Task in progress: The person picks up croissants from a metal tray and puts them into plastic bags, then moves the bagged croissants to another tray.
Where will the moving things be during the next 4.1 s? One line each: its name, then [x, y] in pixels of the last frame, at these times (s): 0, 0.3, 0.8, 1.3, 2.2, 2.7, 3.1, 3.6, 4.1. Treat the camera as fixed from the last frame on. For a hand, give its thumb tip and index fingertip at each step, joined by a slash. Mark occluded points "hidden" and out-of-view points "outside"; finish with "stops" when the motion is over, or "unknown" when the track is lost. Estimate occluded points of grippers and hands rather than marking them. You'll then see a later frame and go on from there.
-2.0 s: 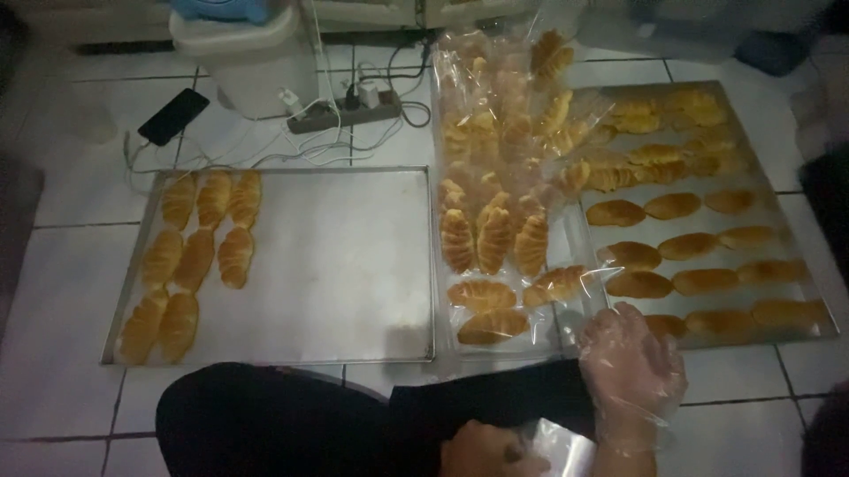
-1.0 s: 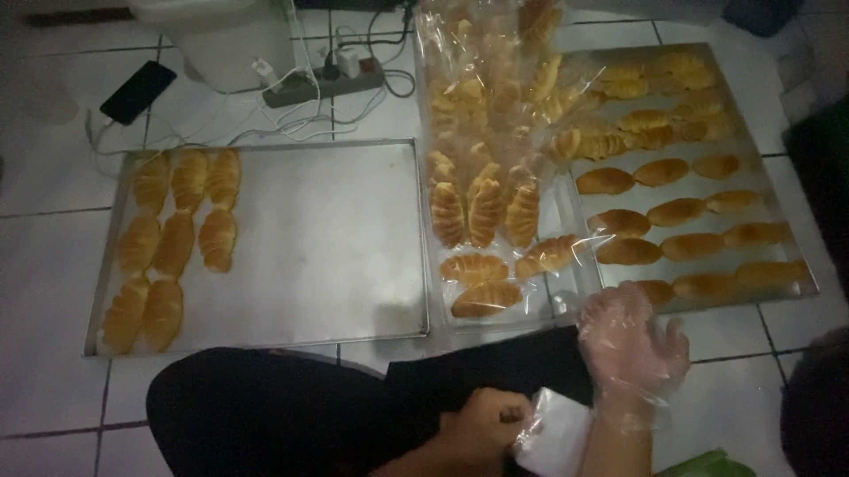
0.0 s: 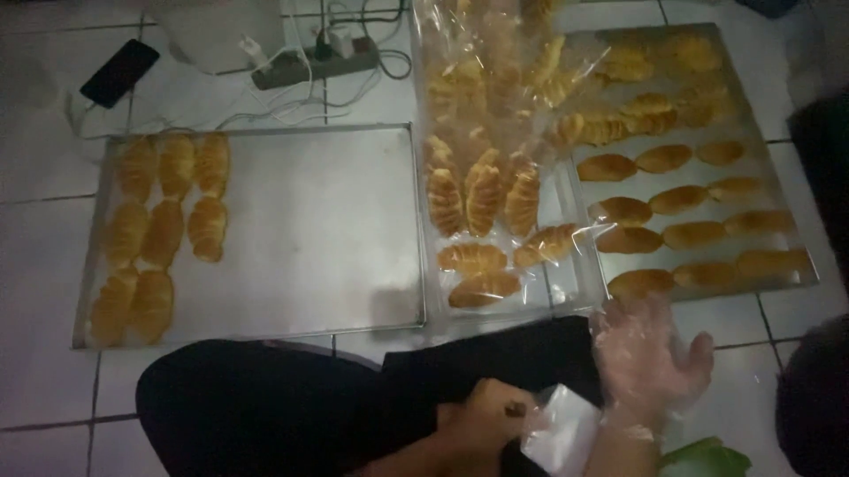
stack of clear plastic bags: [560, 431] [559, 437] [563, 443] [574, 446] [577, 447] [574, 443] [577, 444] [587, 445] [590, 454]
left hand: [547, 427]/[533, 430] [528, 426]/[532, 431] [525, 436]/[525, 441] [532, 438]/[533, 438] [554, 453]/[547, 450] [527, 434]/[538, 439] [527, 431]/[534, 424] [543, 414]/[538, 418] [541, 416]/[536, 412]
right hand: [705, 336]/[661, 296] [704, 341]/[655, 302] [718, 352]/[670, 310] [728, 354]/[681, 314] [728, 356]/[676, 316] [736, 359]/[685, 321] [738, 362]/[686, 327] [753, 385]/[707, 347] [763, 406]/[715, 357]

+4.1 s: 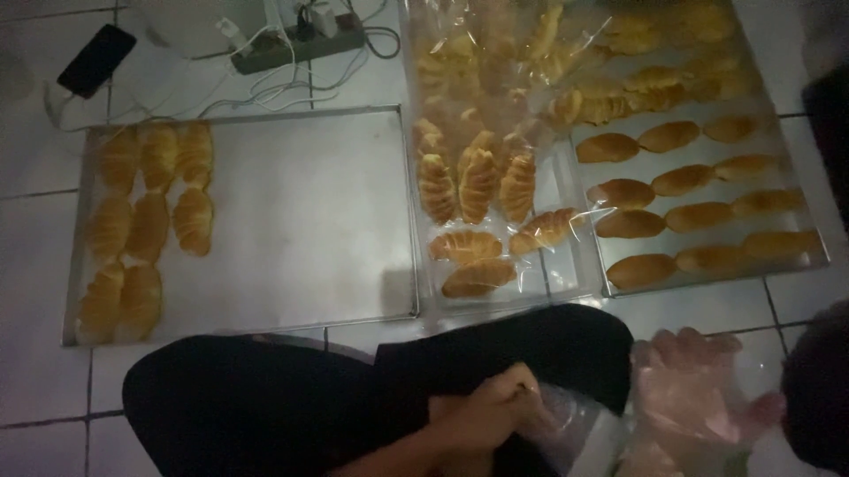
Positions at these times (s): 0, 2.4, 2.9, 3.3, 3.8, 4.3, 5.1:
single clear plastic bag: [562, 419] [429, 306] [324, 276] [330, 274] [330, 274] [326, 277] [414, 327]
stack of clear plastic bags: [589, 443] hidden [591, 394] [579, 388] stops
left hand: [539, 406]/[534, 402] [382, 274]/[385, 291] [312, 250]/[302, 270] [317, 248]/[308, 268] [316, 246]/[310, 262] [307, 254]/[307, 266] [310, 314]/[313, 324]

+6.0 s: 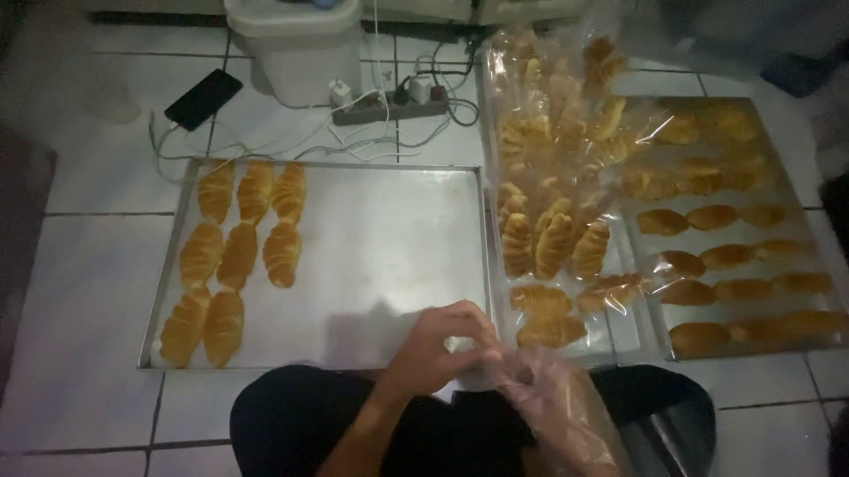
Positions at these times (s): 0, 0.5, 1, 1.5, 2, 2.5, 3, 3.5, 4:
single clear plastic bag: [494, 368] [486, 361] [469, 359] [469, 354] stops
left hand: [501, 352]/[494, 350] [493, 357]/[495, 338] [484, 333]/[470, 335] [473, 320]/[477, 326] [477, 332]/[461, 331] [474, 322]/[475, 317] [481, 334]/[472, 331] [479, 333]/[480, 324] [480, 337]/[466, 334]
right hand: [496, 371]/[501, 374] [521, 363]/[514, 360] [493, 354]/[491, 351] [490, 345]/[492, 342] [485, 345]/[484, 342] [488, 343]/[487, 342] [479, 335]/[480, 338] [497, 337]/[502, 336] [492, 336]/[497, 331]

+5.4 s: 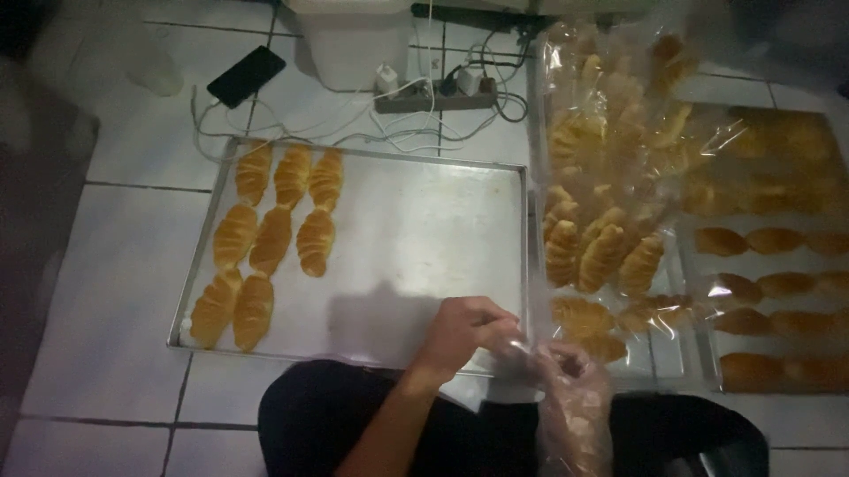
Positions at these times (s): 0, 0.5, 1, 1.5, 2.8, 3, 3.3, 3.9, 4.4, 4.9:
single clear plastic bag: [496, 363] [500, 345] [516, 348] [518, 339] [522, 333] [522, 334] [520, 332] [519, 330] [516, 330] [512, 325]
left hand: [518, 325]/[514, 326] [510, 319]/[504, 321] [532, 329]/[517, 328] [528, 318]/[516, 318] [517, 308]/[505, 315] [519, 312]/[506, 316] [518, 307]/[504, 314] [513, 307]/[501, 313] [515, 305]/[506, 311] [517, 306]/[509, 309]
right hand: [537, 349]/[538, 349] [349, 322]/[356, 281] [291, 271]/[327, 220] [311, 247]/[311, 216] [331, 261]/[325, 225] [332, 253]/[324, 222] [325, 242]/[323, 216] [323, 235]/[328, 230] [322, 228]/[323, 212] [323, 229]/[327, 211]

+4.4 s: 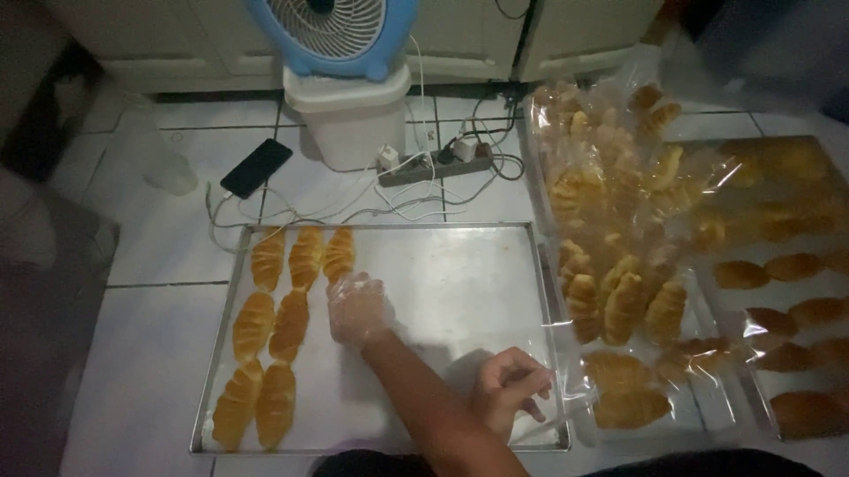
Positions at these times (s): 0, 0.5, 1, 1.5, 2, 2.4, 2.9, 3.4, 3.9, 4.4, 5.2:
ridged golden croissant: hidden hidden hidden [348, 371] [493, 363] [643, 348] [614, 363] [661, 373] [636, 350] [605, 376] [586, 394]
single clear plastic bag: [554, 400] [550, 395] [565, 395] [565, 411] [561, 415] [559, 419] [538, 401] [555, 423] [557, 436] [557, 436] [563, 432]
left hand: [549, 372]/[540, 379] [551, 373]/[543, 377] [558, 372]/[550, 374] [554, 373]/[560, 388] [535, 387]/[545, 384] [556, 393]/[555, 393] [542, 384]/[544, 386] [569, 416]/[556, 405] [570, 420]/[564, 408] [573, 421]/[572, 411] [572, 413]/[577, 402]
right hand: [340, 308]/[340, 290] [342, 308]/[343, 289] [347, 336]/[355, 323] [333, 348]/[352, 336] [508, 346]/[505, 284] [665, 344]/[685, 285] [635, 361]/[647, 314] [685, 366]/[720, 315] [636, 365]/[677, 305] [607, 381]/[615, 315] [597, 374]/[588, 339]

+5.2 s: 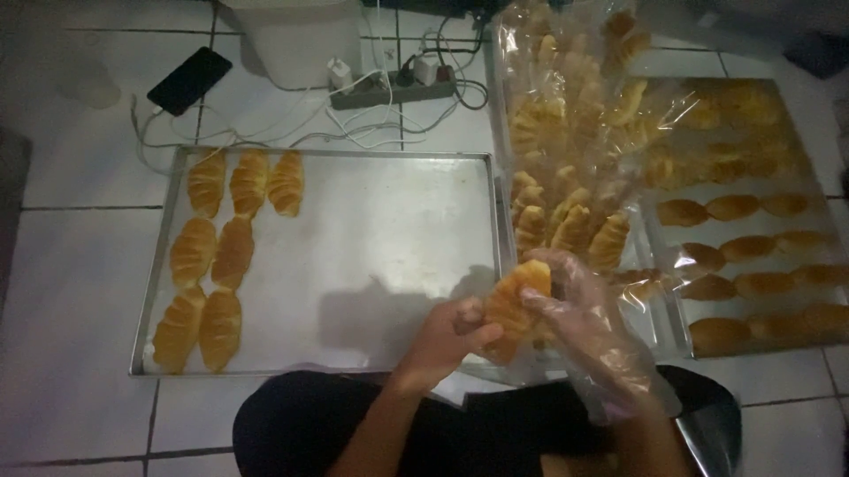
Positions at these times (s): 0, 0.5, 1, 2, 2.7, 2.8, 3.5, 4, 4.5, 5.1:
ridged golden croissant: [515, 310] [498, 325] [494, 319] [515, 357] [578, 408] [610, 399] [719, 367] [697, 342] [627, 242] [574, 245]
single clear plastic bag: [494, 347] [493, 344] [489, 345] [521, 357] [584, 408] [617, 399] [730, 366] [710, 341] [639, 240] [578, 235]
left hand: [503, 330]/[510, 321] [496, 322]/[496, 322] [496, 324]/[499, 301] [509, 351]/[515, 339] [604, 395]/[599, 370] [595, 372]/[594, 337] [597, 302]/[597, 279] [599, 332]/[591, 283] [594, 316]/[595, 296] [604, 300]/[593, 289]
right hand: [524, 290]/[522, 260] [510, 311]/[499, 275] [524, 309]/[522, 303] [548, 359]/[539, 343] [633, 406]/[620, 401] [670, 395]/[661, 391] [799, 364]/[787, 363] [768, 339]/[763, 337] [684, 226]/[678, 228] [566, 212]/[563, 210]

